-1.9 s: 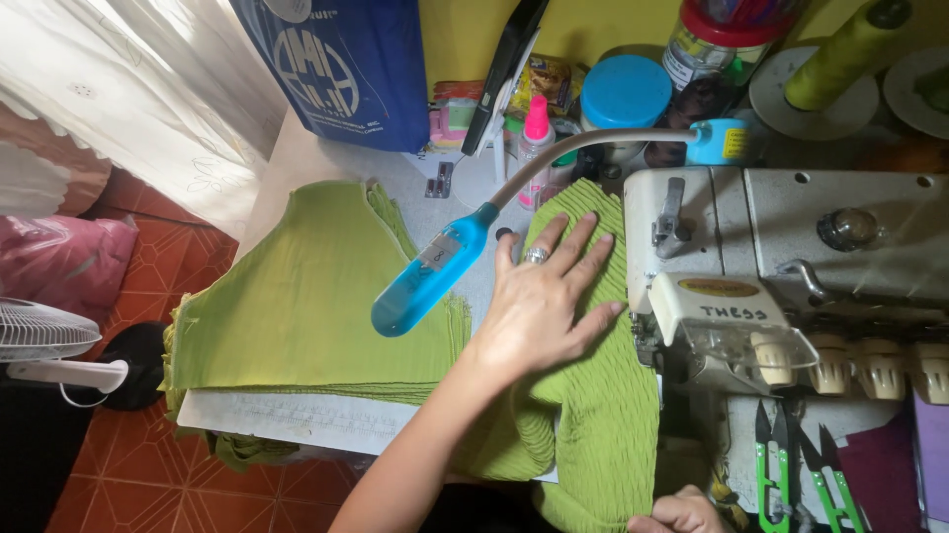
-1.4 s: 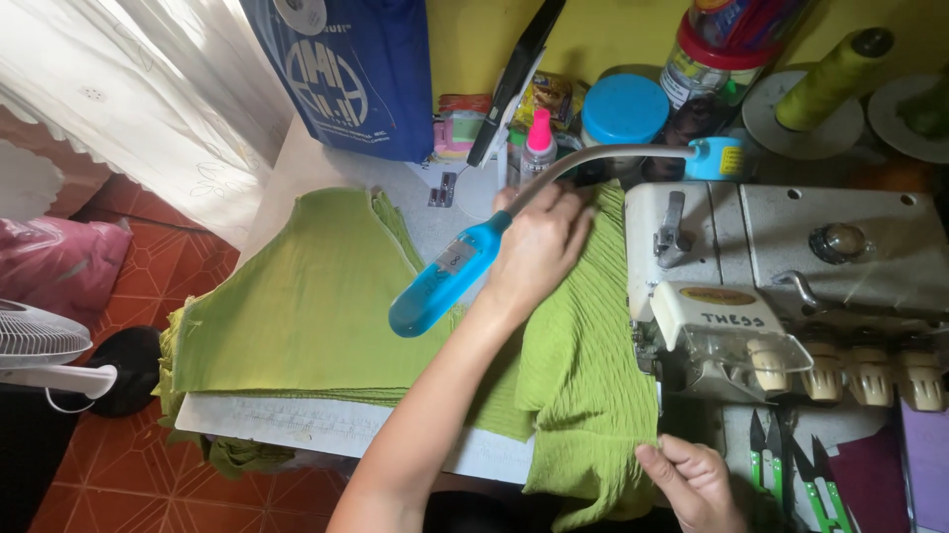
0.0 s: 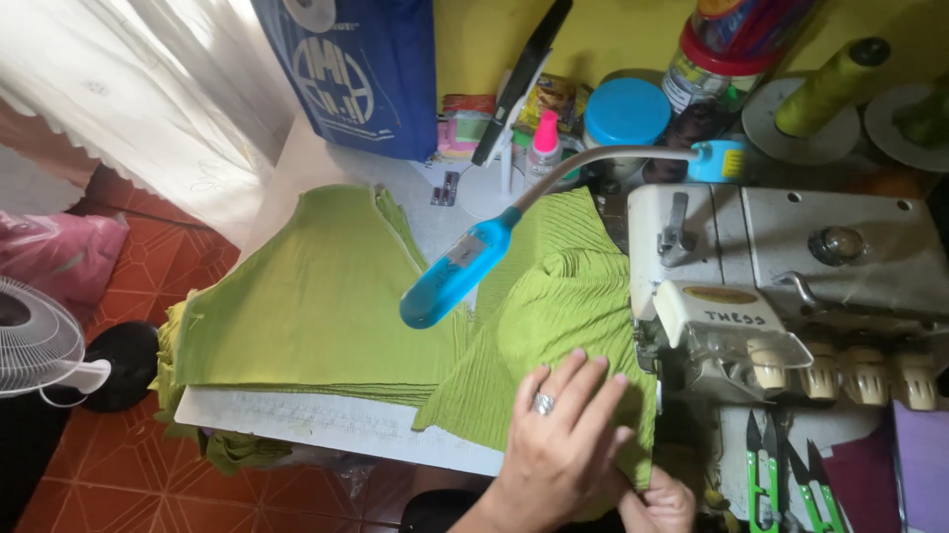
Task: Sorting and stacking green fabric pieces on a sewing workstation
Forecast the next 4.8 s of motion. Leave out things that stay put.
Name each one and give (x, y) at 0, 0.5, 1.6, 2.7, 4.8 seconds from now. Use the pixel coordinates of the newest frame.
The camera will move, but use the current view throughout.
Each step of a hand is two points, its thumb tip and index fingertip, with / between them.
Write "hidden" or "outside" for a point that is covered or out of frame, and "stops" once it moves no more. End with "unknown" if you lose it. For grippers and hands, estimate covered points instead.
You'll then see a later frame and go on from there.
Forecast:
green ribbed fabric garment: (556, 333) (558, 334) (565, 331) (552, 340) (585, 327)
left hand: (627, 426)/(623, 381) (617, 426)/(627, 403) (621, 431)/(632, 420) (613, 453)/(624, 422) (650, 443)/(661, 417)
right hand: (593, 467)/(599, 454) (605, 473)/(627, 432) (604, 476)/(625, 435) (609, 473)/(626, 436) outside

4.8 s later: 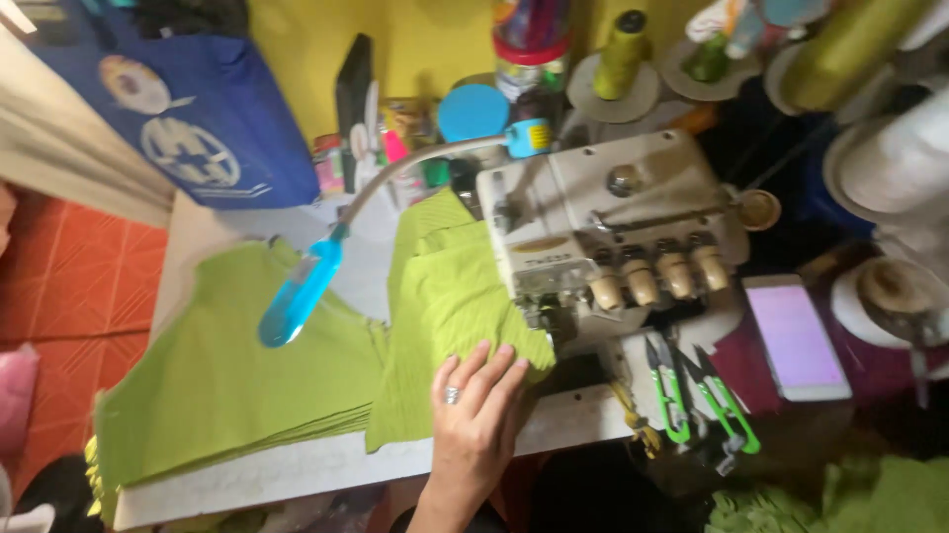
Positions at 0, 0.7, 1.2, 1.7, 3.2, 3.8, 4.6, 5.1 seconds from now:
green ribbed fabric garment: (457, 311) (444, 316) (422, 286) (420, 274) (455, 352) (419, 352) (413, 346) (410, 344)
left hand: (523, 391)/(524, 365) (508, 390)/(502, 362) (495, 348)/(479, 302) (474, 291)/(465, 241) (470, 302)/(448, 289) (254, 349)/(271, 316) (523, 326)/(508, 324) (511, 317)/(492, 318)
right hand: (658, 524)/(679, 476) (549, 407)/(568, 379) (528, 362)/(519, 346) (543, 392)/(529, 378) (537, 393)/(533, 383) (532, 392)/(530, 384) (549, 402)/(541, 377) (564, 389)/(548, 381)

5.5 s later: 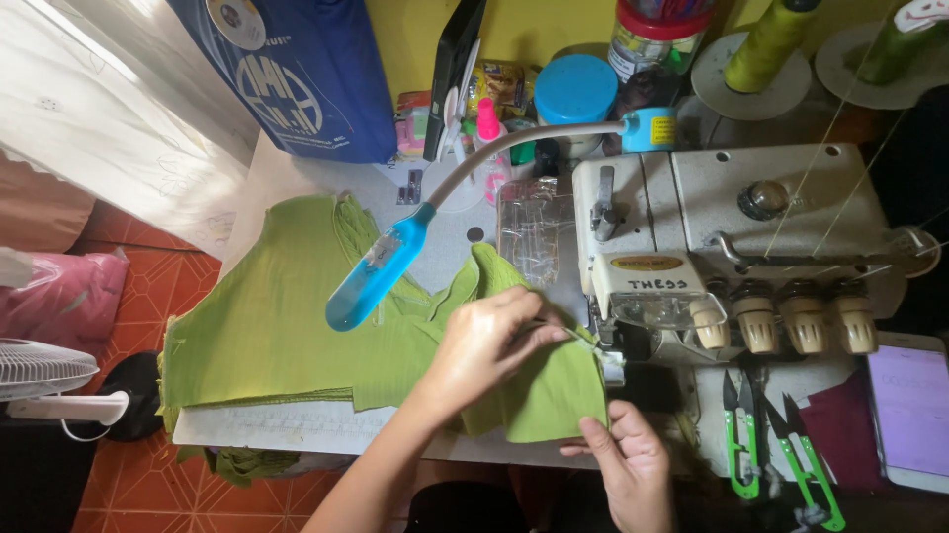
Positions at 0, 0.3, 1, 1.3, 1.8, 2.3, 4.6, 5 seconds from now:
green ribbed fabric garment: (497, 363) (506, 363) (485, 333) (488, 329) (474, 311) (466, 318) (453, 344) (450, 337)
green-handled thread snips: (801, 456) (801, 456) (801, 456) (801, 456) (801, 456) (805, 450) (807, 425) (798, 427)
left hand: (568, 336)/(549, 330) (560, 322)/(548, 317) (599, 406)/(597, 363) (587, 385)/(563, 351) (580, 317)/(568, 259) (522, 270)/(498, 269) unknown
right hand: (586, 421)/(585, 419) (580, 424)/(574, 440) (616, 433)/(589, 465) (615, 400)/(604, 442) (724, 411)/(714, 447) (810, 484)/(822, 465) (794, 432)/(827, 421) (661, 475)/(667, 460)

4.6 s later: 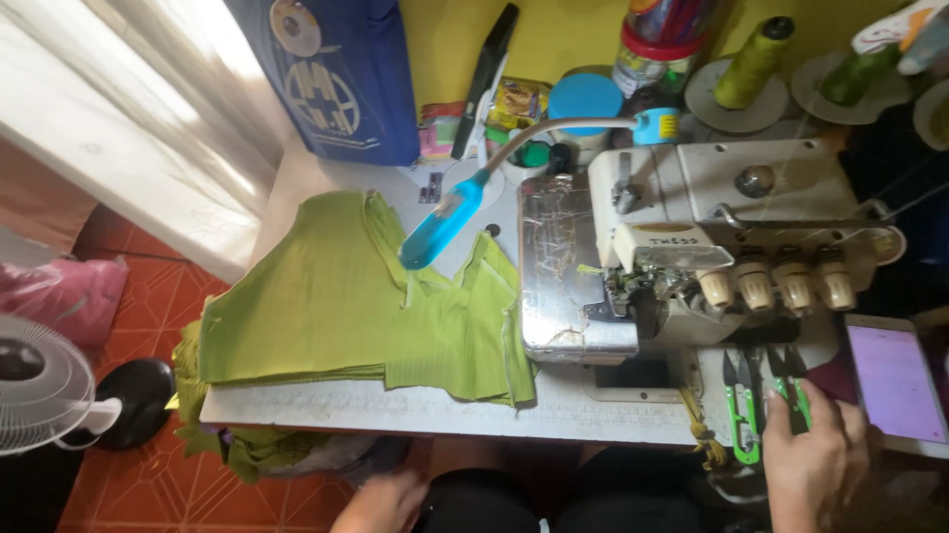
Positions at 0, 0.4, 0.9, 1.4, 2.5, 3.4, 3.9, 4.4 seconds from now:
green ribbed fabric garment: (467, 329) (465, 322) (502, 381) (510, 373) (506, 397) (573, 388) (583, 361) (570, 352)
right hand: (781, 395)/(809, 383) (667, 422)/(672, 409) (583, 508)/(580, 403) (576, 414)/(578, 372) (546, 383)/(549, 345) (550, 428)/(552, 427) unknown

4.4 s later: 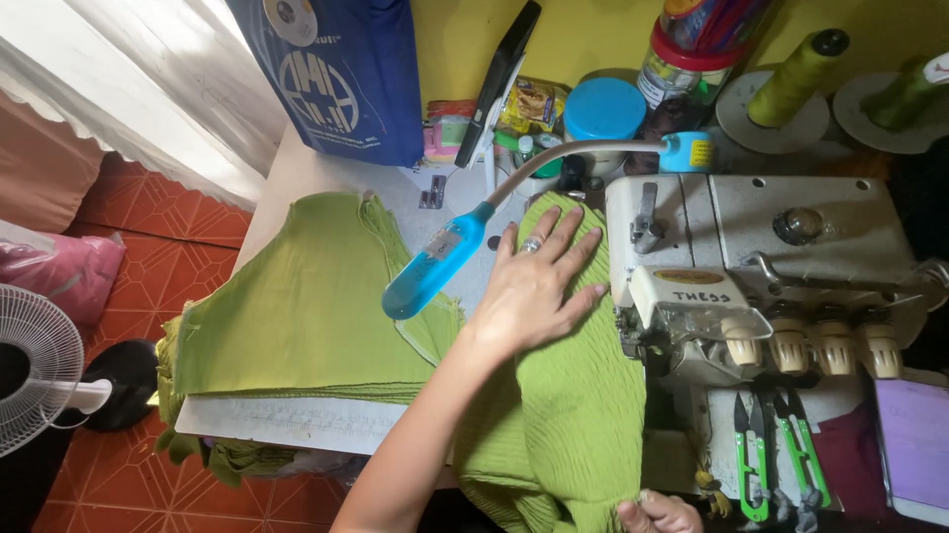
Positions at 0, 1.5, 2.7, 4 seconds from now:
green ribbed fabric garment: (571, 378) (558, 340) (530, 296) (508, 331)
left hand: (601, 286)/(596, 229) (593, 355)/(590, 309) (599, 350)/(589, 310) (620, 418)/(627, 368)
right hand: (621, 500)/(654, 526) (616, 465)/(636, 422) (612, 414)/(616, 380) (634, 463)/(638, 429)

